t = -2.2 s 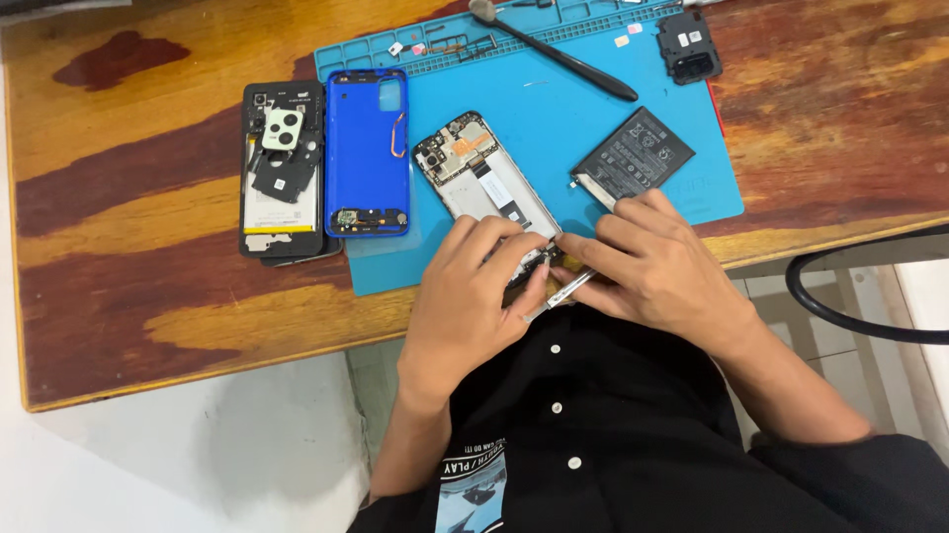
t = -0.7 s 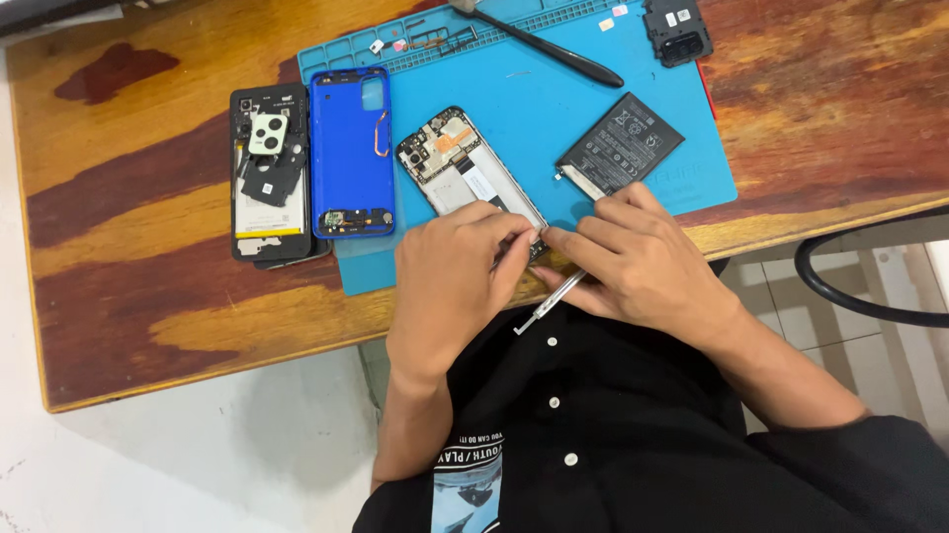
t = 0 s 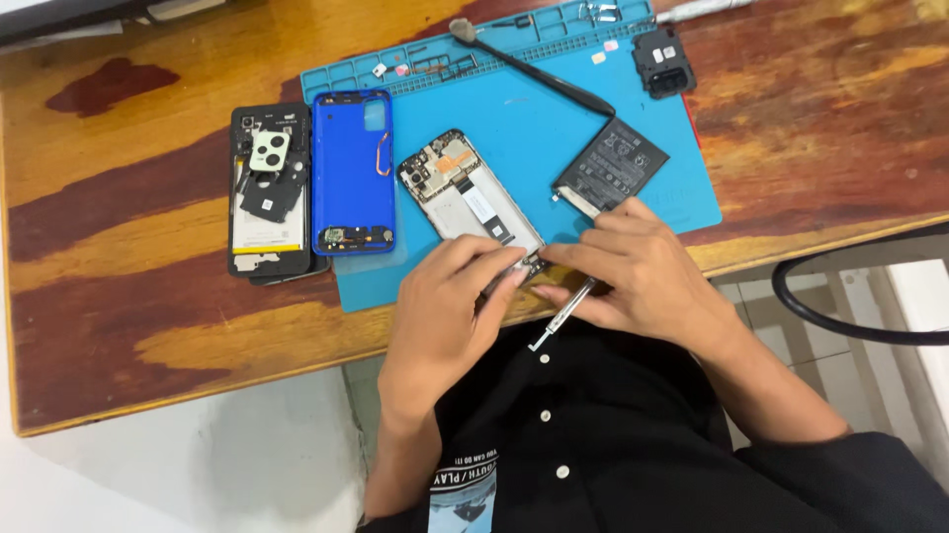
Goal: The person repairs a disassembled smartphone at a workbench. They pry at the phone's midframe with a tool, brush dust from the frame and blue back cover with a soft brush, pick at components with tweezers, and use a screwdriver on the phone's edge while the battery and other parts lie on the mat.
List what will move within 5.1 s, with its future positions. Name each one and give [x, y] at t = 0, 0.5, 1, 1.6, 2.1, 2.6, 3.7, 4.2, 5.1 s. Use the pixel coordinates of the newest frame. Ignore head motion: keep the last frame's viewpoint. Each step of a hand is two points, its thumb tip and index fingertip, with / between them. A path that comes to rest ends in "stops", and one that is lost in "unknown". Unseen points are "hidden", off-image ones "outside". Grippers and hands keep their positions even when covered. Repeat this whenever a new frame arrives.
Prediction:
thin metal pry tool: [584, 290] [588, 292] [588, 296] [607, 295] [594, 298] [611, 300] [698, 285] [630, 303] [662, 296]
left hand: [521, 278]/[519, 254] [547, 288]/[529, 249] [555, 289]/[542, 251] [566, 290]/[540, 255] [555, 287]/[541, 249] [555, 290]/[541, 255] [540, 286]/[524, 245] [542, 286]/[524, 255] [548, 281]/[525, 244]
right hand: [541, 302]/[546, 252] [556, 302]/[550, 255] [560, 305]/[554, 264] [574, 305]/[577, 258] [568, 308]/[558, 259] [576, 300]/[582, 257] [612, 295]/[605, 256] [568, 301]/[576, 269] [587, 286]/[593, 261]

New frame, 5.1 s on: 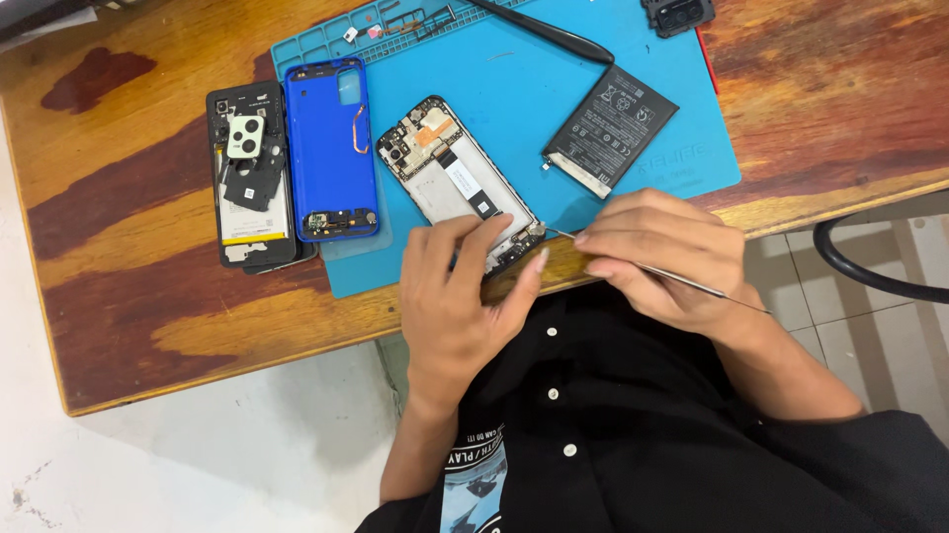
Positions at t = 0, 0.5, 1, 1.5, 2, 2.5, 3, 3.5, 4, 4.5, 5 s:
thin metal pry tool: [658, 272] [667, 270] [594, 272] [562, 244] [551, 225] [566, 241] [577, 250] [574, 244] [645, 289] [631, 301] [621, 304]
left hand: [538, 257]/[508, 220] [521, 249]/[511, 234] [525, 245]/[517, 229] [532, 255]/[521, 223] [536, 258]/[510, 233] [531, 260]/[511, 227] [542, 264]/[531, 231] [535, 271]/[522, 234] [540, 259]/[533, 229] stops
right hand: [576, 263]/[582, 236] [593, 280]/[585, 241] [573, 249]/[552, 222] [554, 242]/[550, 229] [547, 238]/[546, 221] [572, 242]/[540, 218] [580, 252]/[547, 221] [578, 246]/[541, 219] [574, 283]/[585, 242] [565, 285]/[570, 248] [559, 292]/[565, 251]

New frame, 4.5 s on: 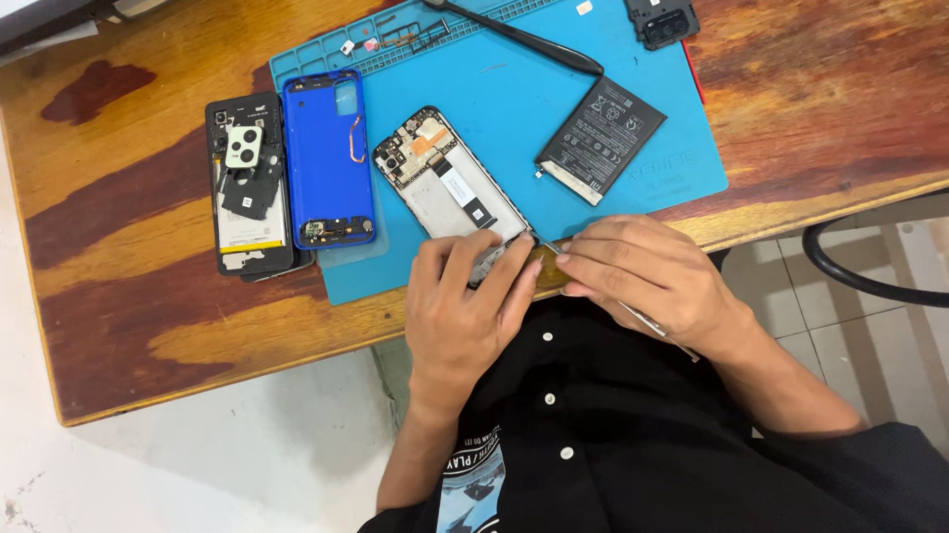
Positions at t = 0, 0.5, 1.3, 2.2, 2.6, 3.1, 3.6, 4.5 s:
thin metal pry tool: [623, 305] [613, 308] [604, 313] [619, 316] [633, 313] [641, 305] [628, 310] [605, 305]
right hand: [559, 290]/[563, 254] [553, 297]/[558, 256] [554, 317]/[556, 260] [562, 315]/[571, 262] [571, 308]/[582, 257] [586, 304]/[592, 256] [568, 309]/[572, 265] [560, 302]/[562, 264]

